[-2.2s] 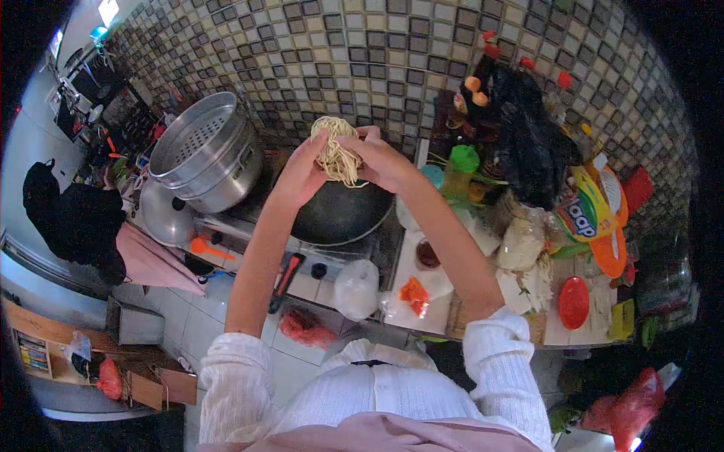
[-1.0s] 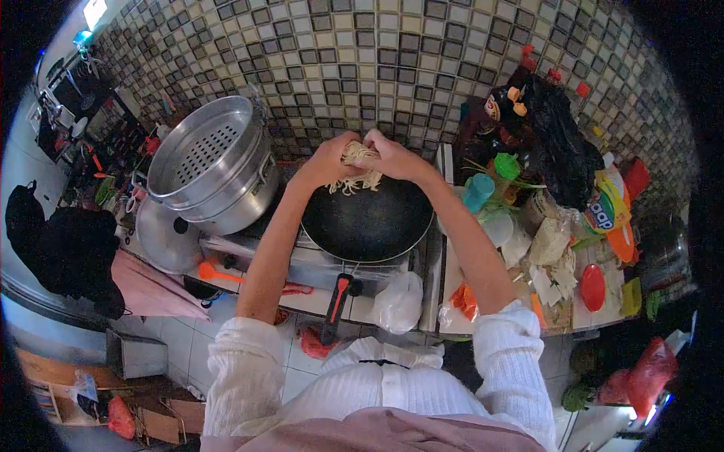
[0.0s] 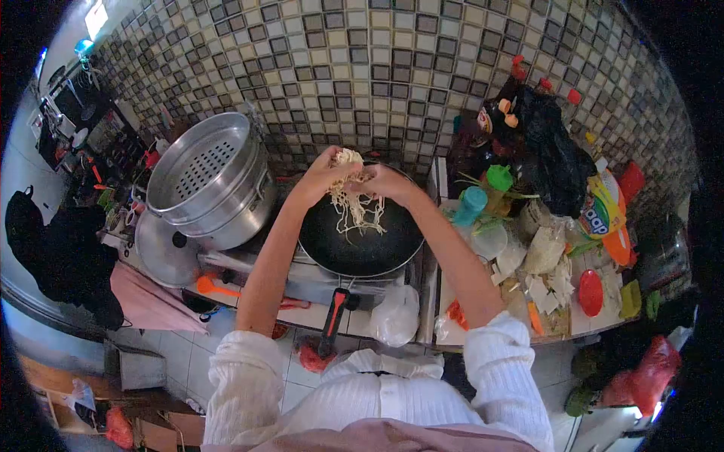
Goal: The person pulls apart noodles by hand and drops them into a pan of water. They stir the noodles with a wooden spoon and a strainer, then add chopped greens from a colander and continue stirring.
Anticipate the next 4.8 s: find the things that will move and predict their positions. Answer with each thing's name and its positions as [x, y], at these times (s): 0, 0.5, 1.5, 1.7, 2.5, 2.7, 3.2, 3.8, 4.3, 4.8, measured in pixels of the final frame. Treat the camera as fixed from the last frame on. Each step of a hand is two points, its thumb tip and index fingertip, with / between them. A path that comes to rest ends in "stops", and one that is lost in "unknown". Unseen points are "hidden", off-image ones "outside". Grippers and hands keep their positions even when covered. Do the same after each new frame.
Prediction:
bunch of pale yellow noodles: [353, 186] [350, 174] [348, 179] [349, 174] [356, 176] [351, 179] [347, 183] [342, 182] [354, 173] [348, 158]
small portion of loose noodles: hidden hidden hidden hidden [373, 212] [375, 209] [381, 207] [361, 214] [373, 225] [374, 228]
left hand: [359, 164]/[353, 157] [353, 147]/[342, 131] [356, 171]/[349, 147] [357, 167]/[349, 146] [353, 188]/[359, 158] [350, 190]/[351, 161] [342, 198]/[341, 171] [354, 173]/[342, 163] [364, 178]/[353, 159] [356, 163]/[348, 136]
right hand: [346, 187]/[351, 187] [353, 189]/[347, 176] [351, 193]/[349, 197] [350, 193]/[349, 197] [363, 186]/[362, 181] [365, 177]/[364, 174] [373, 176]/[372, 173] [352, 186]/[350, 167] [345, 183]/[345, 175] [362, 171]/[367, 183]

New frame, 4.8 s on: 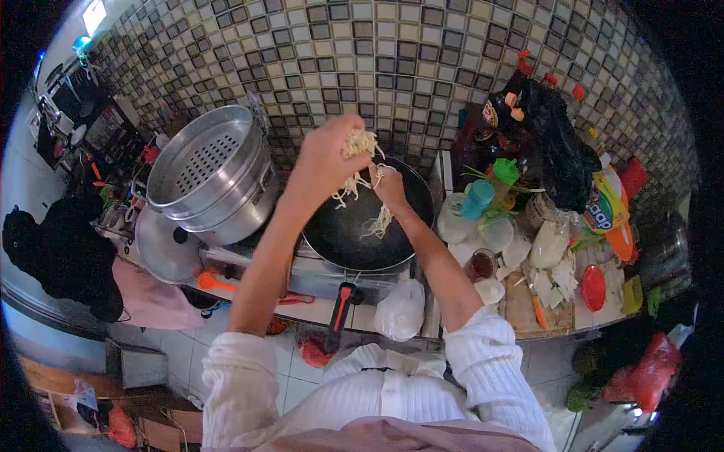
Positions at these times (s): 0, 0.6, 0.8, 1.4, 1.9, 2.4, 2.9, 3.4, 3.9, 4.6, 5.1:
bunch of pale yellow noodles: [358, 149] [342, 163] [343, 170] [348, 176] [331, 182] [356, 185] [543, 244] [603, 287] [593, 287] stops
left hand: [367, 154]/[358, 126] [354, 164]/[346, 145] [355, 165]/[348, 152] [366, 173]/[358, 160] [348, 182]/[339, 167] [376, 187]/[365, 169] [567, 261]/[566, 238] [620, 284]/[615, 267] [597, 282]/[592, 278] [470, 295]/[466, 292] [314, 302]/[315, 314]
right hand: [368, 163]/[373, 175] [360, 182]/[364, 179] [374, 149]/[363, 153] [367, 179]/[367, 171] [397, 155]/[398, 156] [400, 152]/[389, 159] [564, 233]/[544, 216] [616, 280]/[609, 272] [612, 281]/[608, 279] [598, 281]/[599, 276] [593, 267]/[594, 260]

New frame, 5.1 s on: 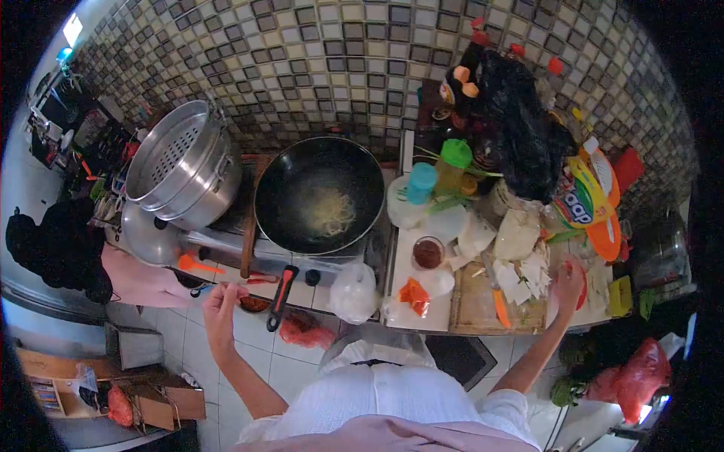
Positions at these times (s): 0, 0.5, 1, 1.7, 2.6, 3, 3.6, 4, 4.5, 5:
small portion of loose noodles: [330, 212] [330, 212] [330, 212] [330, 212] [330, 212] [330, 212] [317, 201] [305, 201] [308, 187] [306, 196]
wire strainer with wooden handle: [250, 226] [250, 221] [255, 221] [251, 202] [282, 177] [354, 198] [349, 210] [340, 214] [342, 220] [357, 196]
left hand: [234, 285]/[238, 296] [248, 265]/[239, 264] [255, 262]/[240, 260] [246, 242]/[236, 245] [265, 258]/[254, 251] [274, 299]/[266, 284] [281, 302]/[284, 307] stops
right hand: [566, 265]/[568, 257] [587, 255]/[590, 251] [558, 256]/[561, 253] [486, 254]/[485, 248] [255, 242]/[275, 207] [363, 277]/[373, 231] [359, 263]/[366, 230] [348, 263]/[350, 227] [343, 269]/[351, 235] [356, 247]/[368, 217]

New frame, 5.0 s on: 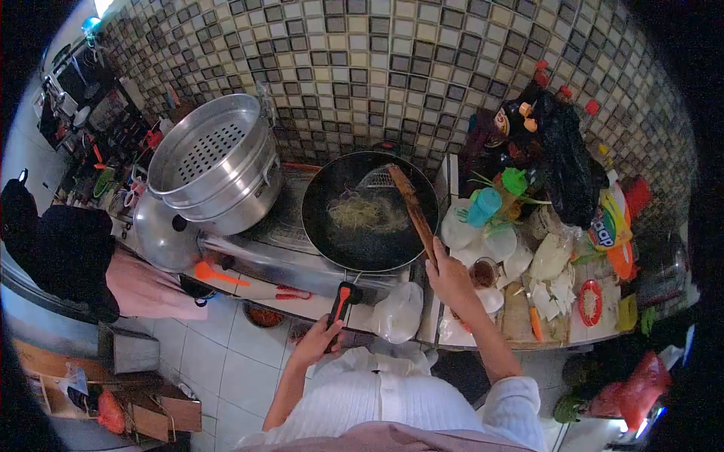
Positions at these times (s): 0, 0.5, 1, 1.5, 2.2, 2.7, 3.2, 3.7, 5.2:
small portion of loose noodles: [355, 210] [359, 211] [359, 212] [350, 231] [370, 216] [364, 228] [354, 206] [377, 211] [374, 225]
wire strainer with wooden handle: [416, 215] [397, 252] [413, 210] [404, 241] [418, 225] [418, 256] [421, 247] [421, 233] [398, 230]
left hand: [342, 323]/[340, 326] [343, 322]/[341, 325] [341, 322]/[340, 326] [341, 321]/[339, 326] [341, 321]/[340, 326] [341, 321]/[341, 325] [340, 320]/[340, 325] [341, 320]/[341, 325] [347, 323]/[343, 340]
right hand: [428, 265]/[439, 236] [426, 311]/[433, 277] [416, 254]/[426, 234] [432, 285]/[429, 266] [431, 275]/[437, 254] [427, 282]/[425, 273] [440, 272]/[431, 269] [428, 283]/[434, 260] [423, 285]/[427, 260]

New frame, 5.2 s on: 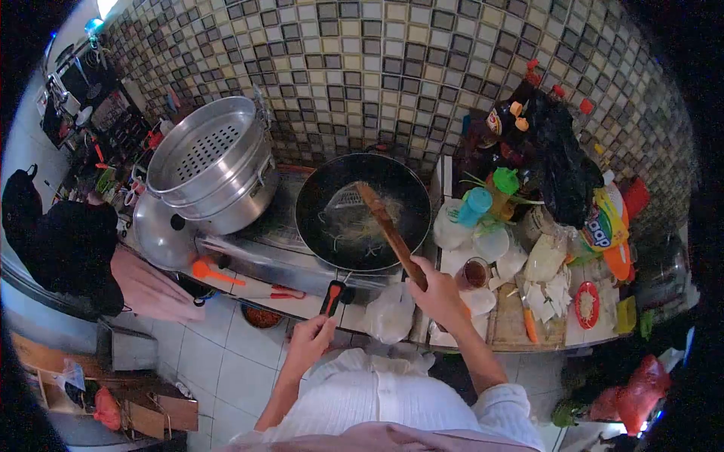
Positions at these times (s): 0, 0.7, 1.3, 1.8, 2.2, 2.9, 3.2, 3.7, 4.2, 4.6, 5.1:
bunch of pale yellow noodles: [586, 305] [586, 305] [586, 305] [586, 305] [586, 305] [586, 305] [586, 305] [585, 301] [611, 305] [573, 263] [384, 164]
wire strainer with wooden handle: [389, 231] [380, 224] [389, 212] [379, 241] [369, 243] [379, 261] stops
left hand: [334, 320]/[330, 337] [331, 319]/[332, 327] [334, 323]/[336, 326] [367, 343]/[375, 341] [372, 361]/[379, 359] [413, 365]/[420, 365] [494, 350]/[504, 350] [550, 348]/[557, 349] [538, 339]/[547, 330] [536, 293]/[524, 269] [391, 153]/[371, 140]
right hand: [411, 283]/[415, 259] [392, 267]/[401, 246] [405, 261]/[413, 237] [397, 307]/[418, 280] [392, 305]/[405, 286] [440, 323]/[441, 319] [558, 321]/[560, 312] [578, 305]/[589, 296] [613, 304]/[612, 297] [570, 269]/[563, 250] [389, 177]/[404, 152]

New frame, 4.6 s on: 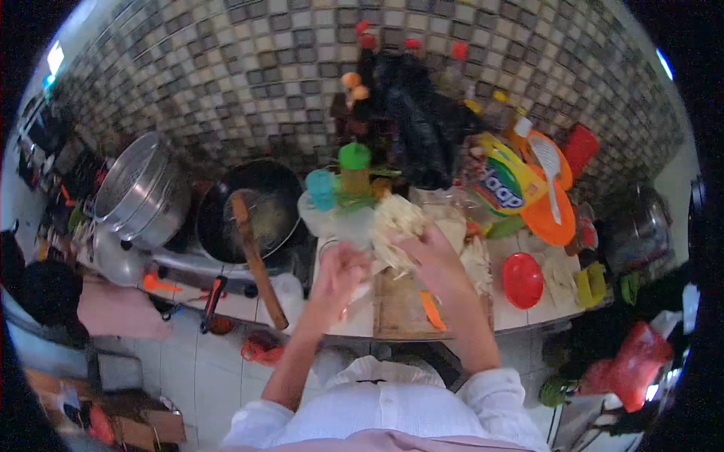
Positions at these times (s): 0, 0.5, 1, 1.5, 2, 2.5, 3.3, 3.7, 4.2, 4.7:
bunch of pale yellow noodles: [397, 229] [196, 172] [194, 159] [172, 136] [175, 137] [211, 133] [168, 124] [178, 127] [316, 161] [522, 270]
left hand: [357, 270]/[350, 244] [197, 163]/[192, 156] [197, 138]/[199, 142] [173, 113]/[173, 119] [180, 113]/[180, 118] [216, 110]/[220, 111] [163, 101]/[166, 107] [179, 100]/[183, 108] [338, 158]/[330, 140] [486, 298]/[511, 237]
right hand: [393, 237]/[395, 216] [209, 182]/[220, 158] [210, 170]/[216, 166] [224, 172]/[229, 172] [253, 168]/[252, 161] [223, 153]/[234, 155] [253, 183]/[263, 184] [239, 164]/[251, 158] [366, 173]/[332, 160] [540, 264]/[530, 251]

